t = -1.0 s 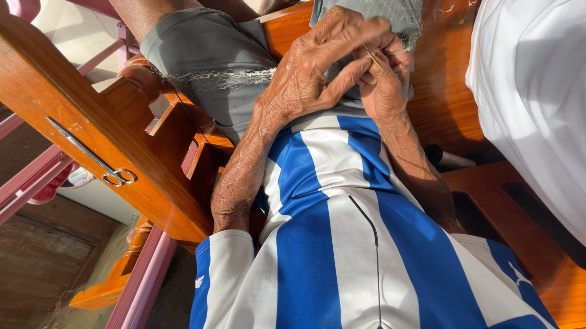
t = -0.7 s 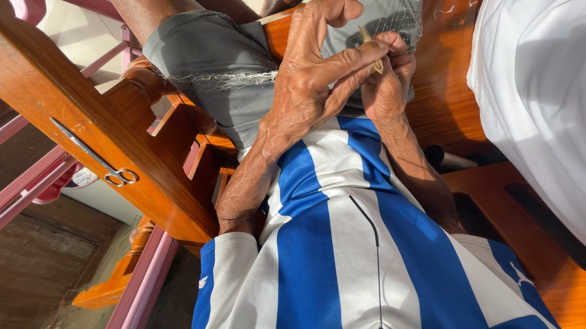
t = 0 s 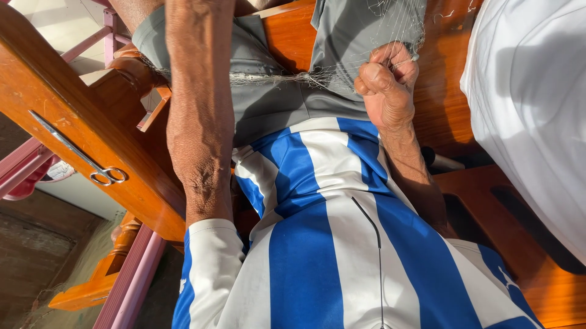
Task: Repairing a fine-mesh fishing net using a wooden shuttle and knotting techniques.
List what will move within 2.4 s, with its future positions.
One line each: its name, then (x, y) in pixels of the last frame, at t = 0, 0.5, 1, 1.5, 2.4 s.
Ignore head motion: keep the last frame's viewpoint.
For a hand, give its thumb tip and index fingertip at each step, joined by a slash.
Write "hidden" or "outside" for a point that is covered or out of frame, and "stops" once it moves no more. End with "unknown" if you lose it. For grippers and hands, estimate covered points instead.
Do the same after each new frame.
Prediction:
wooden netting shuttle: hidden hidden hidden (245, 73) (324, 5)
fine-mesh fishing net: (385, 41) (381, 41) (390, 36) (392, 33) (380, 30)
left hand: (221, 15)/(217, 31) (118, 76)/(128, 85) (268, 178)/(296, 161) (276, 44)/(238, 81) (362, 19)/(357, 32)
right hand: (371, 70)/(376, 65) (370, 67)/(376, 66) (383, 53)/(372, 53) (380, 50)/(374, 64) (415, 30)/outside

